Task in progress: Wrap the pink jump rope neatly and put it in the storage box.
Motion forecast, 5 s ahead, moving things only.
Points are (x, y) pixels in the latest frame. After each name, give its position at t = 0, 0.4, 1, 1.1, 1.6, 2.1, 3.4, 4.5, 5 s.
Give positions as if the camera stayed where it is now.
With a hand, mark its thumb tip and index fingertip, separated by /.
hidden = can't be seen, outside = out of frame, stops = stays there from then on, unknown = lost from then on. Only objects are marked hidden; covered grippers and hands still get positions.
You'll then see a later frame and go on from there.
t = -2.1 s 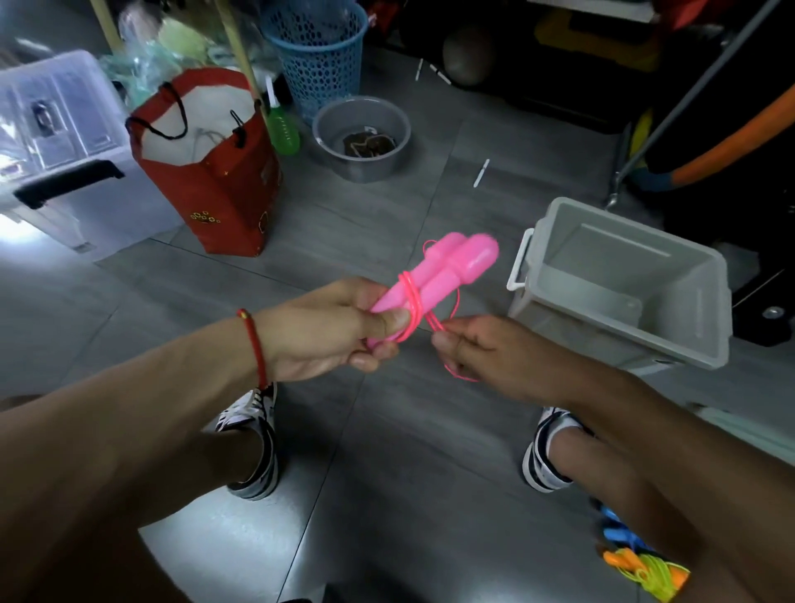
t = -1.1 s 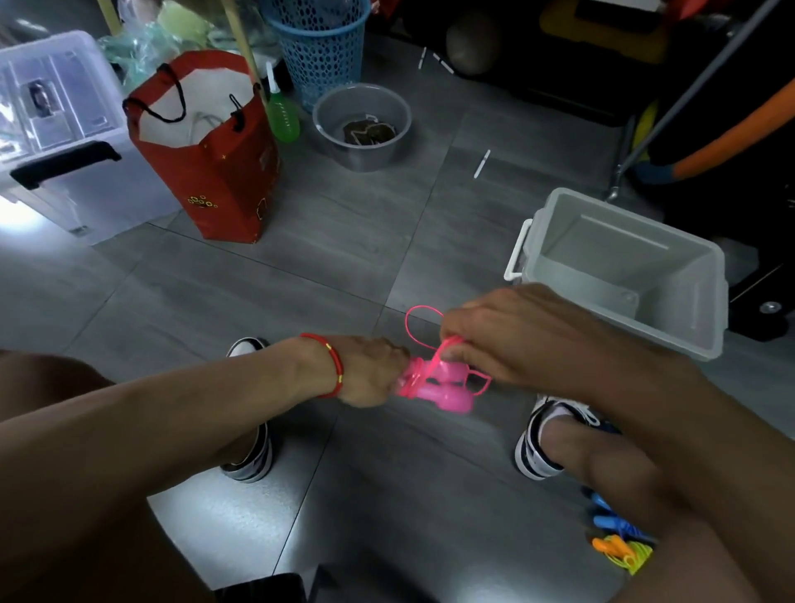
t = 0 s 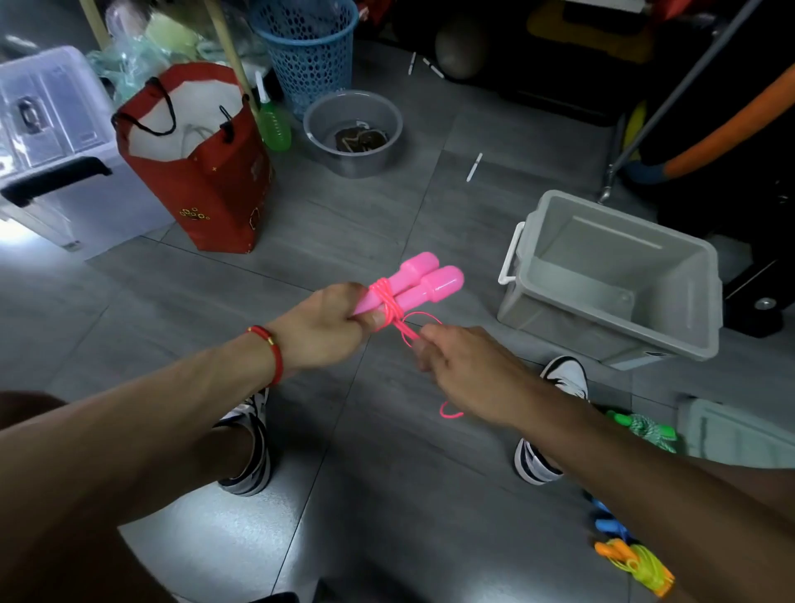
bright pink jump rope: (402, 293) (405, 334) (441, 395) (449, 397) (409, 306) (442, 273) (399, 259) (425, 371) (405, 277)
left hand: (383, 310)/(386, 325) (378, 337)/(375, 328) (431, 417)/(421, 383) (433, 416)/(417, 390) (403, 302)/(373, 336) (435, 301)/(398, 286) (400, 280)/(396, 273) (425, 390)/(428, 351) (407, 287)/(399, 290)
right hand: (417, 341)/(426, 366) (419, 348)/(435, 342) (441, 349)/(443, 354) (445, 341)/(442, 347) (418, 333)/(411, 365) (441, 248)/(429, 293) (417, 284)/(413, 310) (434, 351)/(446, 342) (417, 308)/(412, 325)

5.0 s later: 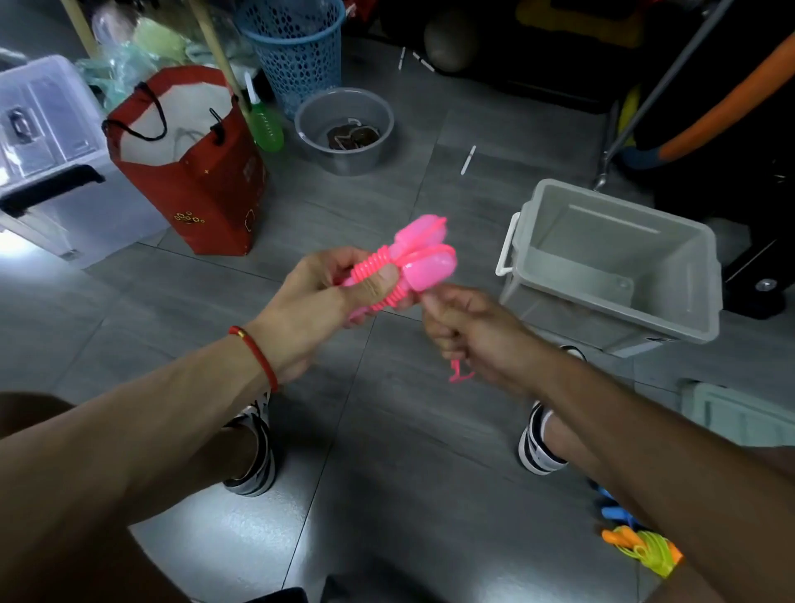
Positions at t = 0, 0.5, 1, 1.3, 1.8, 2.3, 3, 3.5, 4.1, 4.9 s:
bright pink jump rope: (397, 270) (382, 271) (406, 332) (414, 350) (414, 272) (400, 256) (412, 256) (417, 249) (413, 250) (425, 241)
left hand: (399, 279)/(392, 283) (392, 277)/(379, 256) (412, 341)/(418, 315) (413, 365)/(427, 322) (404, 291)/(415, 279) (410, 271)/(399, 251) (413, 305)/(415, 299) (435, 294)/(395, 279) (419, 277)/(419, 288) (421, 259)/(430, 273)
right hand: (411, 301)/(406, 317) (405, 310)/(422, 336) (418, 312)/(433, 311) (422, 326)/(440, 320) (427, 285)/(433, 314) (403, 271)/(411, 325) (428, 263)/(426, 303) (419, 243)/(438, 296) (436, 244)/(436, 291) (430, 250)/(428, 278)

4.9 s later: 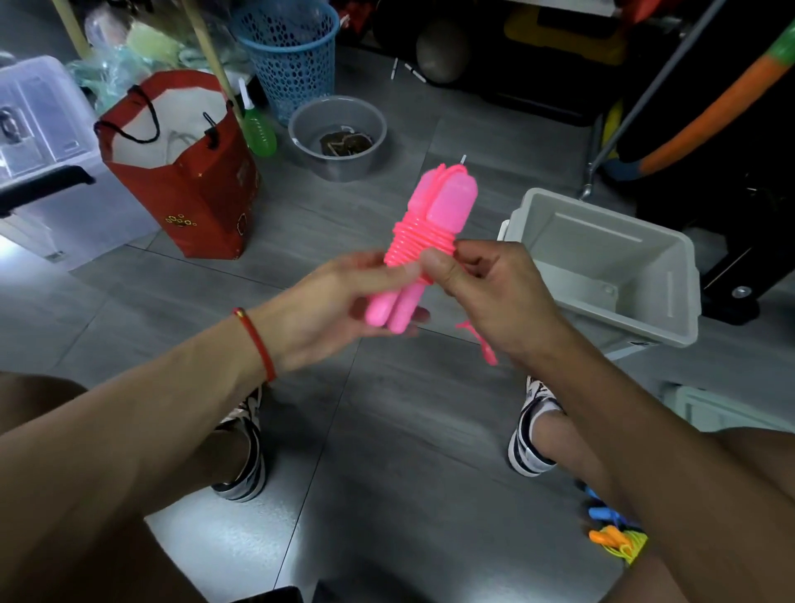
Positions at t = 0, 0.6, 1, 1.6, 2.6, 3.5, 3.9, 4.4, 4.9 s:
bright pink jump rope: (421, 244) (415, 258) (426, 261) (424, 256) (424, 231) (408, 246) (392, 238) (397, 237) (419, 245)
left hand: (417, 261)/(424, 275) (414, 291)/(412, 294) (429, 304)/(397, 285) (399, 293)/(422, 325) (396, 257)/(438, 292) (415, 289)/(407, 293) (415, 282)/(413, 306) (403, 284)/(393, 307) (402, 305)/(411, 298)
right hand: (426, 252)/(424, 279) (427, 277)/(429, 306) (413, 269)/(417, 306) (429, 283)/(413, 297) (443, 222)/(405, 285) (422, 273)/(415, 293) (412, 276)/(400, 289) (443, 267)/(434, 274) (446, 262)/(453, 285)

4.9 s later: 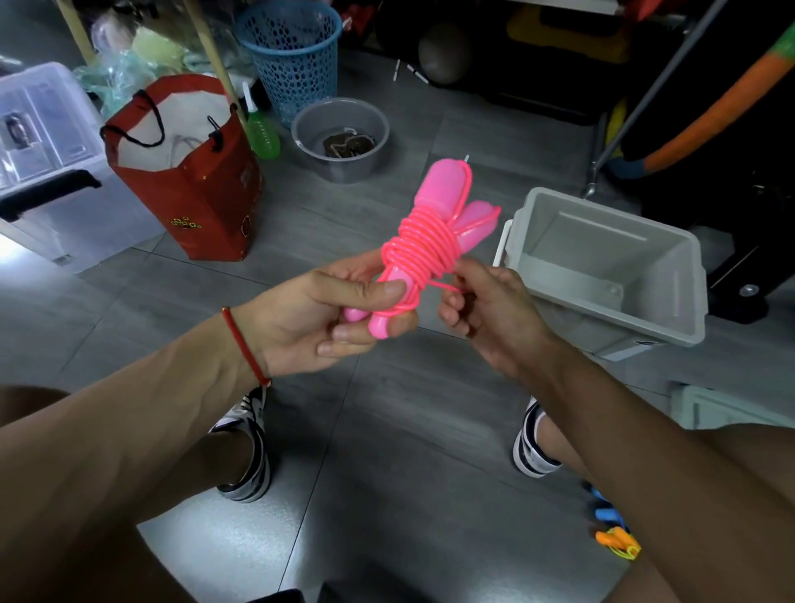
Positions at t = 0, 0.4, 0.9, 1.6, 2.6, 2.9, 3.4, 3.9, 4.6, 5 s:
bright pink jump rope: (421, 245) (403, 250) (406, 235) (419, 224) (387, 219) (399, 224) (387, 233) (385, 239) (390, 240) (392, 224)
left hand: (404, 305)/(414, 298) (405, 289)/(409, 296) (401, 279)/(403, 286) (409, 281)/(408, 292) (393, 275)/(389, 245) (403, 280)/(378, 247) (402, 285)/(375, 256) (399, 278)/(375, 256) (395, 271)/(382, 256) (396, 258)/(381, 243)
right hand: (448, 262)/(456, 284) (419, 275)/(405, 293) (442, 250)/(450, 275) (427, 269)/(450, 277) (413, 262)/(411, 270) (414, 263)/(408, 270) (398, 298)/(403, 281) (413, 275)/(408, 277) (410, 272)/(433, 248) (429, 261)/(421, 262)

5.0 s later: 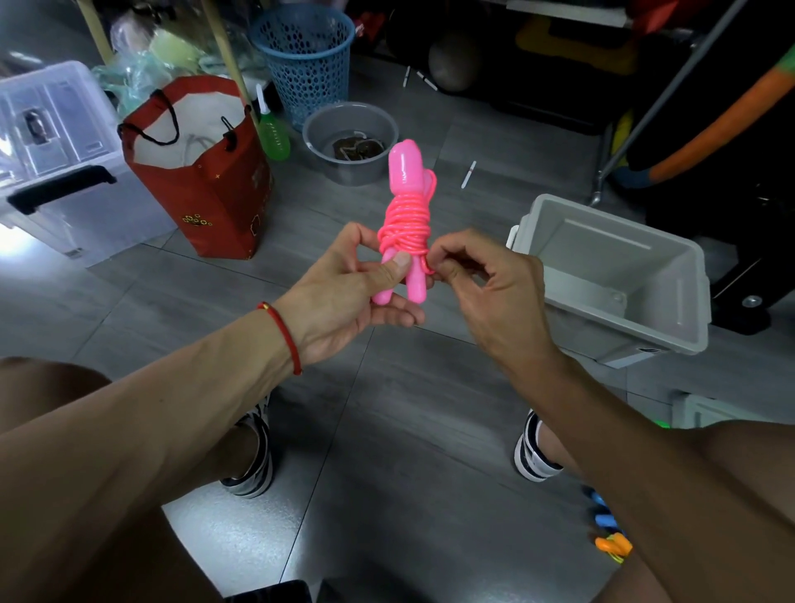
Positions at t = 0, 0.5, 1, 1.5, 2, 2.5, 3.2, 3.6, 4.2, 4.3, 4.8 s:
bright pink jump rope: (406, 224) (402, 210) (386, 206) (421, 237) (428, 228) (444, 210) (609, 236) (702, 344) (667, 412) (668, 414) (646, 386)
green jump rope: (651, 423) (651, 423) (651, 423) (651, 423) (651, 423) (651, 423) (651, 423) (651, 423) (651, 423) (651, 423) (658, 403)
blue-handled jump rope with red cord: hidden hidden hidden hidden hidden hidden (648, 446) (648, 446) (639, 441) (630, 446) (649, 427)
left hand: (409, 256)/(394, 242) (411, 246)/(395, 237) (419, 220)/(418, 264) (430, 243)/(434, 268) (425, 226)/(438, 248) (433, 209)/(455, 244) (589, 247)/(571, 249) (670, 360)/(675, 349) (658, 421)/(653, 405) (663, 425)/(654, 406) (638, 407)/(653, 398)
right hand: (441, 260)/(434, 261) (417, 249)/(428, 242) (433, 260)/(431, 260) (436, 294)/(446, 297) (446, 290)/(451, 293) (467, 304)/(452, 266) (631, 243)/(628, 236) (717, 353)/(703, 358) (661, 428)/(646, 438) (656, 423)/(639, 447) (682, 392)/(648, 422)

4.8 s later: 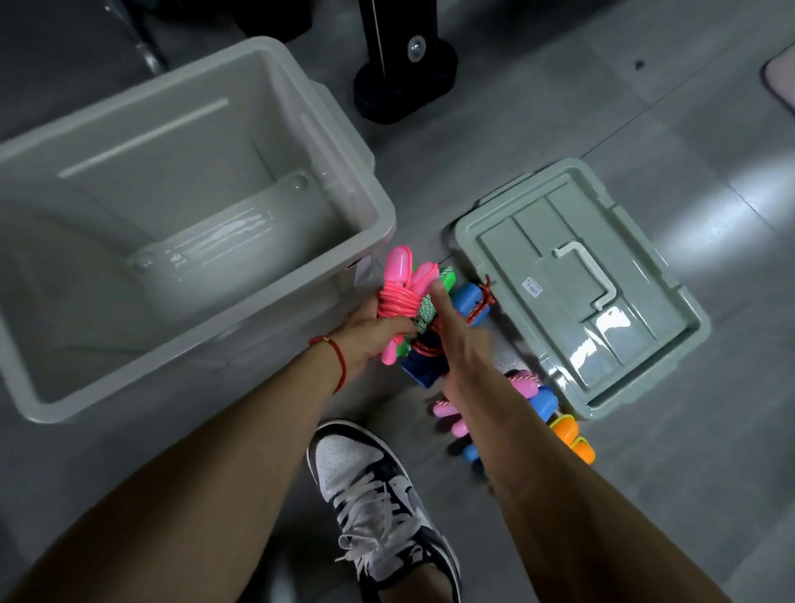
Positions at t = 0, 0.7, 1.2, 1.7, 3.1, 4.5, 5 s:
bright pink jump rope: (400, 300) (94, 216) (145, 248) (134, 250) (141, 287) stops
green jump rope: (425, 311) (115, 180) (156, 240) (171, 262) stops
blue-handled jump rope with red cord: (445, 333) (250, 200) (206, 238) (245, 252) (217, 241) stops
light pink jump rope with striped cord: (497, 399) (497, 399) (497, 399) hidden (493, 396) (234, 223) (187, 216)
blue jump rope with blue cord: (534, 410) (534, 410) hidden hidden (506, 431) (282, 241) (221, 213)
orange jump rope with yellow cord: (570, 439) (570, 439) hidden hidden (549, 455) (254, 183) (235, 176)
left hand: (415, 330)/(421, 297) (68, 270)/(87, 186) (146, 232)/(160, 252) (161, 271)/(103, 254) (506, 416)/(488, 403) (241, 246)/(243, 233) (183, 222)/(179, 188)
right hand: (433, 275)/(443, 314) (102, 185)/(188, 195) (147, 240)/(156, 237) (212, 243)/(235, 241) (527, 447)/(552, 471) (235, 191)/(264, 210) (301, 179)/(269, 161)

